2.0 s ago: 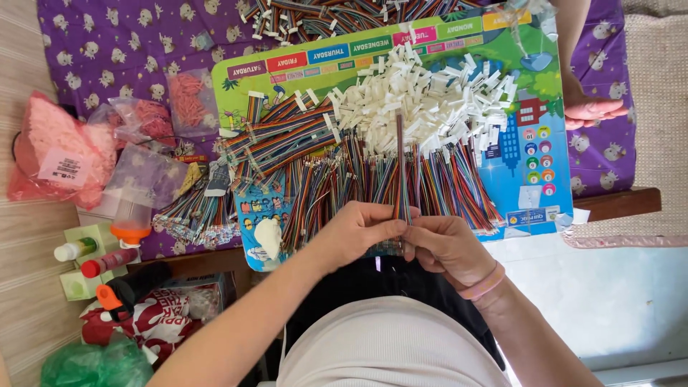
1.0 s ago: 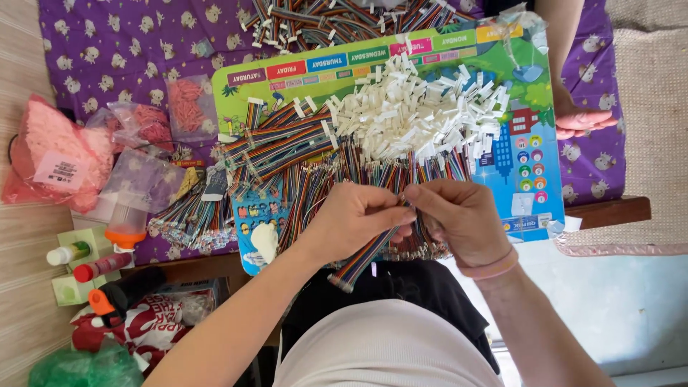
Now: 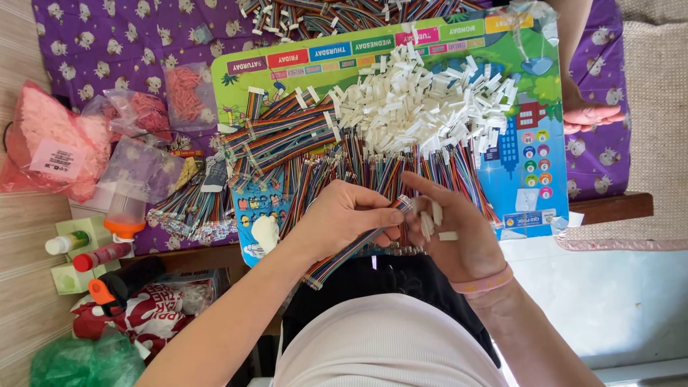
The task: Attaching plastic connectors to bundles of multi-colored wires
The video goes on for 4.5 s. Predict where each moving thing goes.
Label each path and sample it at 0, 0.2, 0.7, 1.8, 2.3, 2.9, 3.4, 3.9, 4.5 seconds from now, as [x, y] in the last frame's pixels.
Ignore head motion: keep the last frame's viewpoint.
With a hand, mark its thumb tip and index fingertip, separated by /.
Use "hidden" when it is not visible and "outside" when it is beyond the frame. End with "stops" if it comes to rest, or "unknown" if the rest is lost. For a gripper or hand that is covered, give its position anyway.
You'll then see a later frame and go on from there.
white plastic connector: hidden hidden hidden [416, 216] [411, 226] [414, 235] [412, 239] stops
handful of white plastic connectors: [433, 223] [435, 229] [434, 232] hidden [435, 250] [440, 253] [439, 256] [439, 260] hidden
left hand: [403, 219]/[402, 221] [399, 216]/[401, 215] [402, 222]/[403, 223] [402, 249]/[403, 248] [406, 243]/[408, 241] [398, 253]/[401, 252] [397, 254]/[399, 254] stops
right hand: [436, 193]/[403, 186] [421, 207]/[403, 198] [419, 204]/[406, 207] [415, 225]/[403, 205] [416, 234]/[401, 215] [424, 242]/[410, 224] [423, 244]/[408, 226] [420, 243]/[407, 228] [417, 245]/[403, 235]

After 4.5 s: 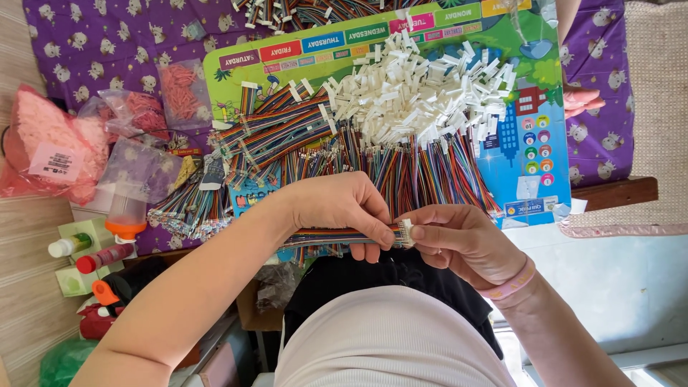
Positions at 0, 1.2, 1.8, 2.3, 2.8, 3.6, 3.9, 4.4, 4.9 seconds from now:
multi-colored wire bundle: [343, 236] [342, 243] [343, 239] [355, 221] [349, 228] hidden hidden hidden hidden
multi-colored wire bundle: hidden hidden hidden hidden hidden [404, 193] [400, 195] [414, 161] [393, 171]
white plastic connector: [407, 231] [408, 231] [402, 229] [410, 210] [401, 218] hidden hidden hidden hidden
handful of white plastic connectors: hidden [440, 231] [435, 228] [432, 224] [429, 220] hidden hidden hidden hidden
left hand: [392, 246]/[393, 247] [392, 242]/[396, 245] [386, 236]/[388, 251] [392, 215]/[390, 236] [381, 211]/[385, 233] [383, 198]/[370, 210] [392, 189]/[384, 201] [412, 201]/[412, 198] [411, 171]/[417, 173]
right hand: [414, 235]/[400, 225] [410, 236]/[404, 229] [404, 236]/[400, 229] [409, 215]/[407, 212] [401, 223]/[400, 217] [404, 209]/[400, 217] [398, 219]/[393, 236] [405, 219]/[407, 240] [404, 231]/[411, 245]

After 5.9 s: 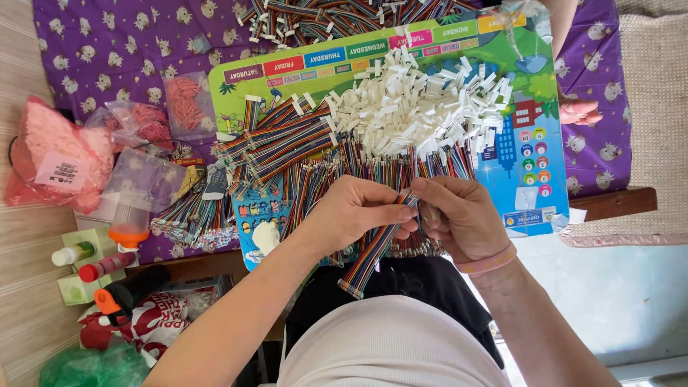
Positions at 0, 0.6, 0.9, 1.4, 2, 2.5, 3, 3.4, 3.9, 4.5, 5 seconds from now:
multi-colored wire bundle: [378, 243] [362, 238] [362, 248] [359, 254] [358, 253] [357, 256] [352, 254] [350, 250] [351, 247] [357, 256] [359, 260]
white plastic connector: hidden hidden [419, 201] [415, 229] [419, 234] [416, 236] [418, 238] [417, 239] [421, 241] [431, 241] [412, 234]
handful of white plastic connectors: [432, 217] [427, 218] [438, 229] hidden hidden [443, 256] [446, 256] [448, 257] [448, 256] [454, 257] [443, 263]
left hand: [411, 217]/[415, 215] [396, 206]/[398, 211] [400, 228]/[403, 234] [405, 249]/[408, 253] [408, 251]/[411, 253] [409, 254]/[409, 258] [402, 255]/[402, 262] [402, 252]/[402, 257] [401, 250]/[403, 250] [407, 248]/[407, 252] [409, 258]/[409, 260]
right hand: [415, 185]/[415, 205] [427, 219]/[407, 179] [420, 211]/[407, 189] [411, 235]/[394, 234] [417, 249]/[398, 243] [424, 233]/[410, 229] [428, 238]/[410, 232] [425, 237]/[408, 234] [422, 234]/[407, 228] [430, 229]/[416, 218] [424, 243]/[409, 233]

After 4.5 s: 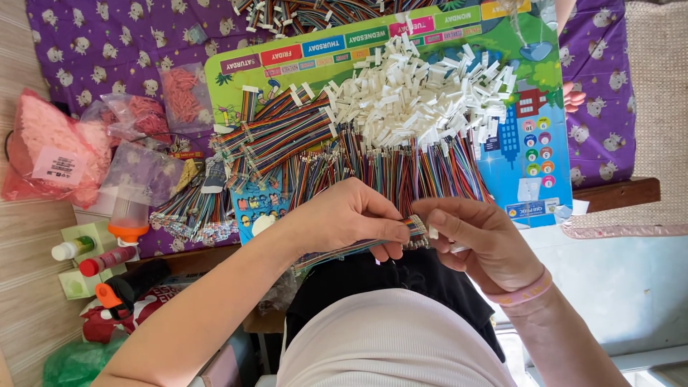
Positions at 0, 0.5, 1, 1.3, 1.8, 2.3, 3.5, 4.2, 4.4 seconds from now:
multi-colored wire bundle: [358, 247] [360, 251] [356, 248] [355, 249] [358, 252] [350, 249] [357, 211] [285, 141] hidden
white plastic connector: [433, 231] [414, 224] [424, 237] [423, 238] [418, 228] [410, 231] [416, 212] hidden hidden
left hand: [410, 239]/[410, 242] [411, 249]/[411, 250] [409, 255]/[410, 256] [409, 253]/[412, 254] [406, 243]/[406, 249] [404, 243]/[407, 250] [394, 217]/[382, 213] [353, 162]/[349, 151] [404, 225]/[373, 234]
right hand: [432, 219]/[418, 208] [426, 234]/[411, 224] [434, 241]/[420, 229] [434, 241]/[420, 230] [423, 234]/[417, 226] [410, 238]/[409, 231] [417, 214]/[413, 211] [395, 237]/[401, 239] [401, 240]/[401, 240]

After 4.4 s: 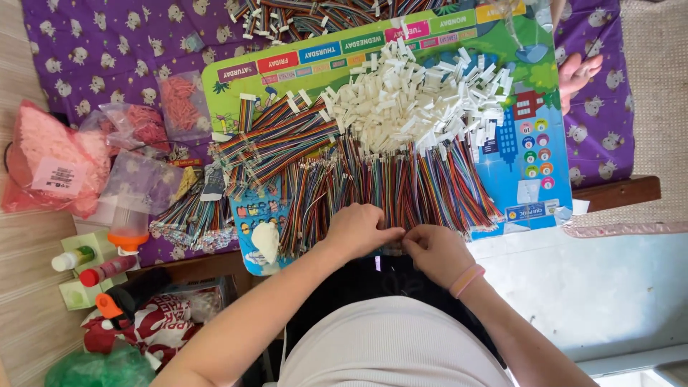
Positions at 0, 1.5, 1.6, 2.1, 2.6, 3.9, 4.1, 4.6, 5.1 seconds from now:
multi-colored wire bundle: [396, 204] [380, 208] [379, 233] [377, 238] [368, 244] [352, 242] stops
white plastic connector: hidden hidden hidden hidden [422, 203] [418, 230] [414, 227] [412, 227] [417, 232]
left hand: [405, 230]/[375, 238] [385, 154]/[396, 160] [407, 189]/[410, 196] [410, 214]/[415, 218] [404, 227]/[409, 225] [405, 245]/[404, 250] [401, 246]/[400, 248] [395, 249]/[394, 249] [402, 245]/[401, 245]
right hand: [402, 244]/[403, 244] [412, 244]/[397, 243] [422, 204]/[404, 203] [413, 185]/[408, 203] [416, 202]/[403, 188] [431, 233]/[416, 219] [428, 233]/[414, 219] [423, 231]/[409, 222] [424, 232]/[412, 232]

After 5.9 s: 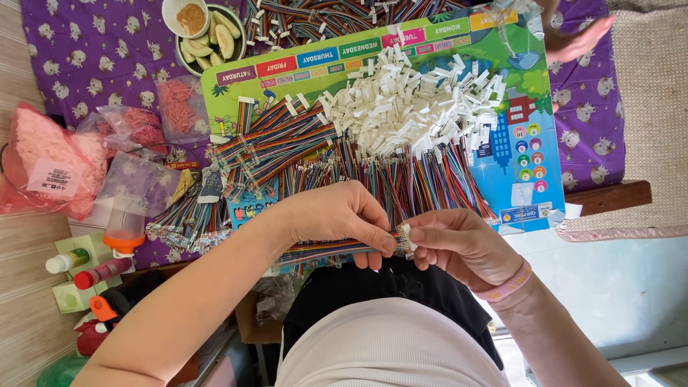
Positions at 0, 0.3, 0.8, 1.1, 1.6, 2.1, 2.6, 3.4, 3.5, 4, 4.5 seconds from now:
multi-colored wire bundle: [342, 248] [341, 247] [345, 250] [343, 250] [343, 250] [341, 251] [339, 251] [343, 250] [342, 244] [355, 229] [278, 143]
white plastic connector: [407, 236] [407, 239] [410, 237] [407, 238] [408, 239] [406, 239] [404, 238] [400, 237] [399, 233] [408, 215] hidden
left hand: [393, 253]/[392, 255] [393, 252]/[393, 253] [397, 251]/[399, 251] [394, 253]/[394, 255] [397, 254]/[396, 256] [395, 255]/[394, 257] [395, 252]/[397, 254] [383, 243]/[386, 259] [386, 240]/[387, 256] [396, 224]/[386, 243] [344, 147]/[342, 132]
right hand: [418, 237]/[404, 230] [416, 241]/[404, 229] [415, 231]/[401, 234] [416, 233]/[405, 233] [417, 235]/[405, 232] [417, 241]/[405, 232] [411, 238]/[401, 231] [400, 236]/[397, 233] [400, 235]/[398, 231] [407, 216]/[402, 214] [405, 237]/[423, 236]

